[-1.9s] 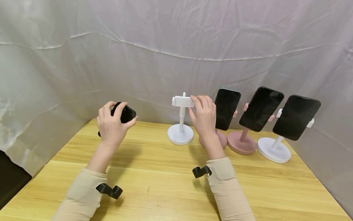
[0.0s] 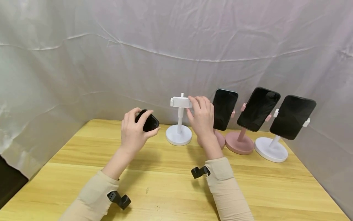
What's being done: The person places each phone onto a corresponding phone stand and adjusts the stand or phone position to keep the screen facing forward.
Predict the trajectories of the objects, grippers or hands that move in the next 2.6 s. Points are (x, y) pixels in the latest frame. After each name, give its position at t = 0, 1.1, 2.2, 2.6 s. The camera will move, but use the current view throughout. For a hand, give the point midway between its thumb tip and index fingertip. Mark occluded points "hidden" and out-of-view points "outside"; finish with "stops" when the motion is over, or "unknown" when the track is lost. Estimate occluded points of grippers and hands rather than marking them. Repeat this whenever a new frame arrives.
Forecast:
black smartphone: (143, 123) (158, 115) (173, 111) hidden
left hand: (156, 120) (171, 109) (182, 96) unknown

